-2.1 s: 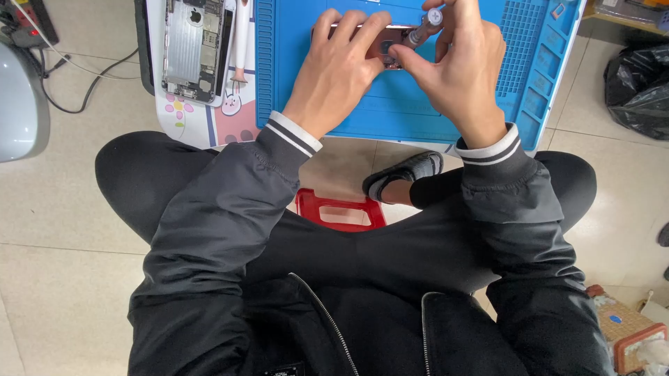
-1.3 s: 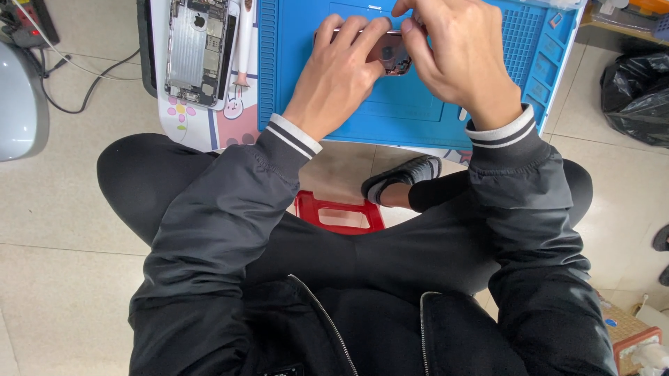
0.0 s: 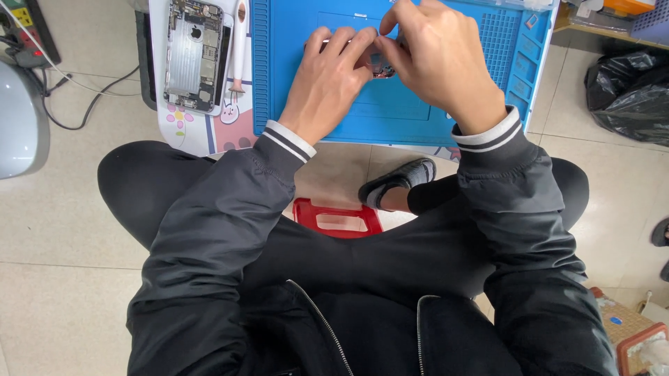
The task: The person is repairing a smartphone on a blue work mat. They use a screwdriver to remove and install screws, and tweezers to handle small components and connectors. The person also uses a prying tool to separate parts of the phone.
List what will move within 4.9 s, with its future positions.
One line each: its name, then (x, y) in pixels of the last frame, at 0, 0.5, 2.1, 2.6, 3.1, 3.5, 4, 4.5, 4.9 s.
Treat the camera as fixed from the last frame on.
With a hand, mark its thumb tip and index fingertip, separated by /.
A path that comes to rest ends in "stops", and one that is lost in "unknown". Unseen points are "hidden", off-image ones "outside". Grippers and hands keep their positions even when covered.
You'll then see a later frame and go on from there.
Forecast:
silver precision screwdriver: hidden (396, 44) hidden (398, 37) (399, 41) (438, 38) (536, 144) (540, 161) (546, 130)
left hand: (360, 57)/(358, 76) (367, 61)/(361, 73) (362, 60)/(361, 76) (365, 61)/(360, 76) (366, 62)/(361, 71) (370, 66)/(376, 71) (372, 76)/(385, 82) (358, 71)/(374, 76) (364, 69)/(378, 72)
right hand: (382, 35)/(391, 29) (388, 54)/(385, 36) unknown

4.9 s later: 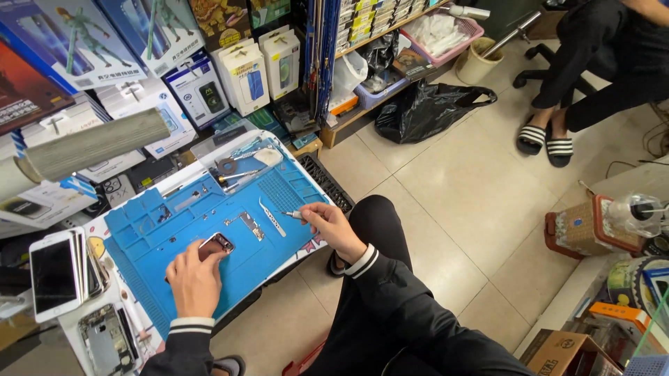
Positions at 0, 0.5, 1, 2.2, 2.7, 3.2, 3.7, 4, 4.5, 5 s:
silver precision screwdriver: (304, 215) (308, 193) (299, 207) (269, 154) (255, 163) stops
left hand: (214, 262)/(224, 256) (213, 263)/(223, 256) (211, 269)/(222, 262) (211, 263)/(212, 269) (212, 263)/(212, 267) (210, 264)/(212, 265) (212, 263)/(215, 265) (213, 265)/(217, 265) (212, 265)/(217, 260) (213, 265)/(216, 259)
right hand: (304, 211)/(296, 214) (307, 189)/(300, 193) (291, 204)/(289, 202) (264, 159)/(261, 151) (254, 166)/(252, 159) (251, 162)/(250, 158) (278, 169)/(276, 168) (283, 223)/(286, 218) (277, 231)/(285, 222) (277, 223)/(285, 222)

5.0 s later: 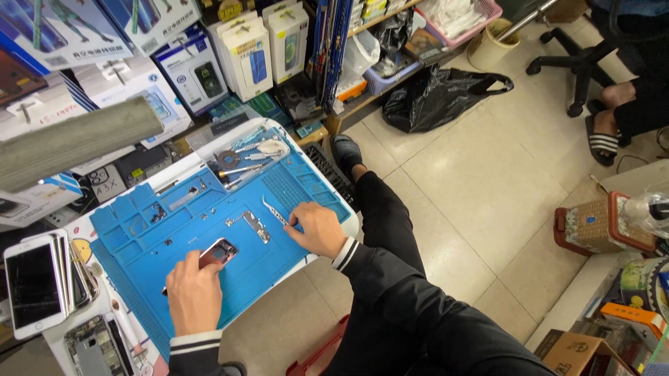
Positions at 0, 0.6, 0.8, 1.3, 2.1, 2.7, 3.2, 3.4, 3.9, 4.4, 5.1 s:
curved metal tweezers: (276, 214) (276, 214) (277, 216) (280, 213) (303, 203) (304, 210) (302, 218) (306, 213) (305, 218) (296, 243) (300, 245)
right hand: (285, 227)/(294, 226) (287, 227)/(291, 218) (289, 226)/(293, 222) (286, 220)/(297, 221) (300, 202)/(300, 198) (293, 217)/(290, 218) (287, 224)/(286, 221) (293, 217)/(290, 212) (296, 222)/(290, 217) (302, 244)/(295, 236) (275, 185)/(274, 184)

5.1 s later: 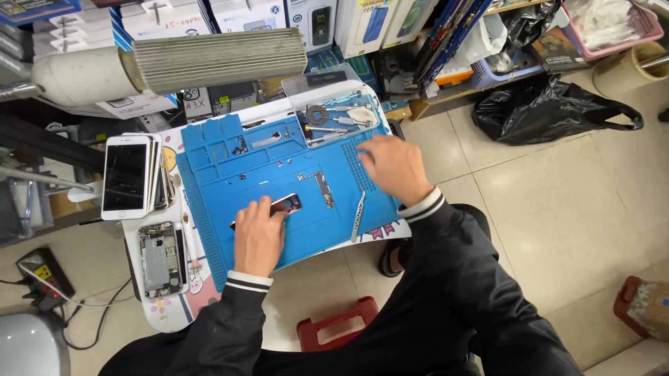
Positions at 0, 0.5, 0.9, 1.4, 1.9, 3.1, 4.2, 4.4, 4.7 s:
silver precision screwdriver: (346, 121) (340, 118) (348, 115) (312, 201) (309, 203) (307, 199) (286, 186) stops
left hand: (280, 224)/(284, 221) (281, 221)/(282, 218) (280, 217)/(281, 219) (277, 216)/(276, 220) (284, 212)/(284, 215) (286, 216)/(289, 216) (282, 207)/(279, 216) (280, 207)/(278, 217) (276, 204)/(275, 220)
right hand: (363, 155)/(360, 153) (342, 123)/(345, 119) (340, 120)/(342, 108) (308, 200)/(307, 199) (303, 210)/(309, 206) (307, 205)/(301, 197) (286, 183)/(282, 184) stops

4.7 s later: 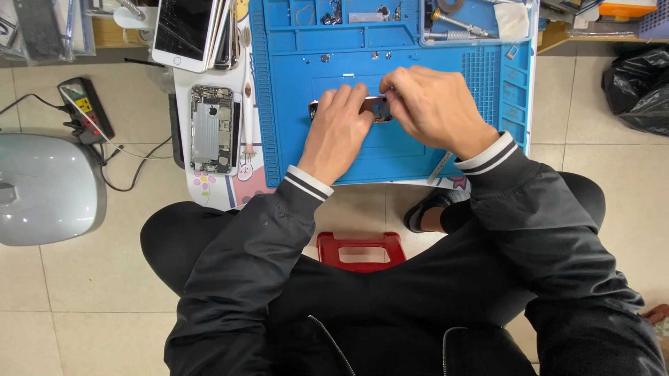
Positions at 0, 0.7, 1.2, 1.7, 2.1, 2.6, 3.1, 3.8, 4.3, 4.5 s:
left hand: (364, 108)/(357, 128) (360, 109)/(357, 127) (366, 115)/(362, 123) (367, 112)/(362, 122) (372, 117)/(366, 123) (370, 115)/(364, 123) (365, 121)/(362, 125) (371, 120)/(366, 123) (365, 116)/(361, 121) (366, 115)/(362, 122)
right hand: (394, 89)/(390, 89) (395, 91)/(393, 90) (391, 92)/(388, 91) (378, 93)/(386, 86) (380, 97)/(385, 85) (381, 98)/(388, 86) (378, 100)/(392, 97) (380, 111)/(388, 98) (372, 106)/(380, 99) (376, 106)/(380, 103)

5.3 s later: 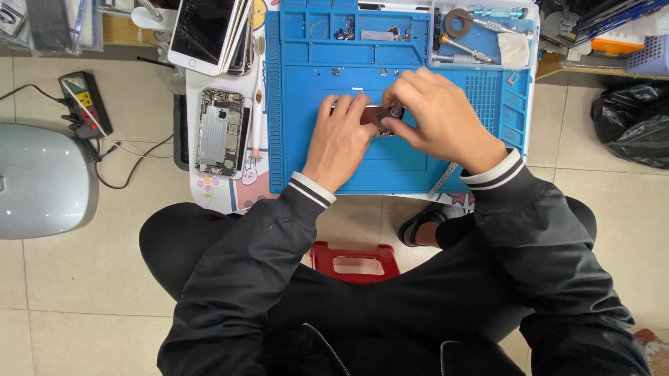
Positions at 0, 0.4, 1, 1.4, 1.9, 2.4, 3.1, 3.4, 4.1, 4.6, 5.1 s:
right hand: (388, 119)/(392, 108) (392, 116)/(390, 105) (382, 105)/(378, 103) (389, 99)/(388, 97) (378, 101)/(388, 95) (376, 101)/(390, 93) (375, 101)/(392, 94) (377, 103)/(388, 99) (378, 111)/(393, 102) (376, 107)/(395, 101) (376, 106)/(390, 98)

